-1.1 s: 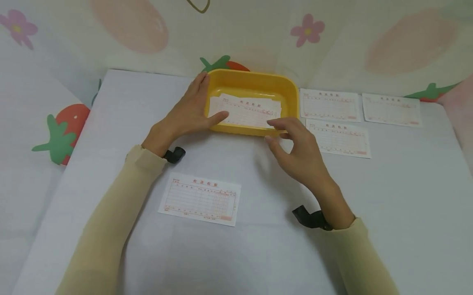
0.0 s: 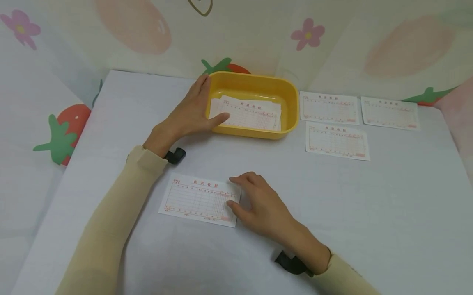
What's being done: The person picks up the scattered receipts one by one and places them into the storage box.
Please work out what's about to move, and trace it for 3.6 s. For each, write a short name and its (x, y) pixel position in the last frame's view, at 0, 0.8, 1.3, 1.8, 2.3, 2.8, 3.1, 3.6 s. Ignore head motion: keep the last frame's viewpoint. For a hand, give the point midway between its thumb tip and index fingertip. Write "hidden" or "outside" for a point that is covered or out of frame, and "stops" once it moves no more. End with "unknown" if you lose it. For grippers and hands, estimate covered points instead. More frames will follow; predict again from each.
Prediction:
white receipt with red print: (200, 200) (199, 200) (200, 200) (200, 200) (195, 204) (199, 198) (207, 190) (229, 176)
right hand: (227, 189) (225, 195) (225, 197) (225, 199) (224, 201) (228, 193) (233, 185) (257, 170)

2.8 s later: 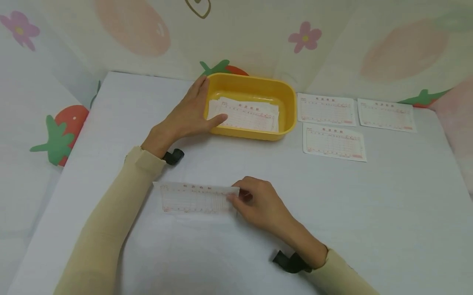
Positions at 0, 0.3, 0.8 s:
white receipt with red print: (197, 199) (205, 191) (227, 177)
right hand: (226, 194) (231, 185) (255, 171)

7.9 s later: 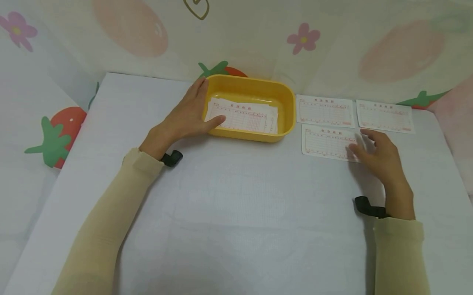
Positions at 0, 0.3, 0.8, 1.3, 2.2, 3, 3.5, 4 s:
white receipt with red print: (333, 143) (333, 143) (333, 143) (332, 143) (333, 144) (336, 143) (345, 128) (321, 118)
right hand: (346, 137) (343, 140) (341, 141) (342, 140) (346, 141) (352, 143) (364, 133) (341, 125)

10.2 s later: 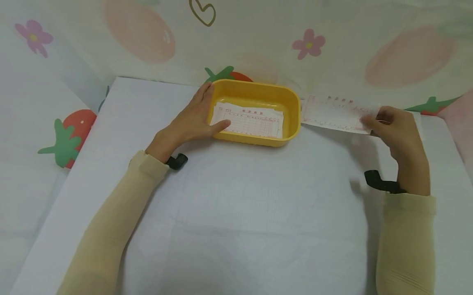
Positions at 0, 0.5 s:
white receipt with red print: (341, 113) (348, 95)
right hand: (350, 122) (359, 108)

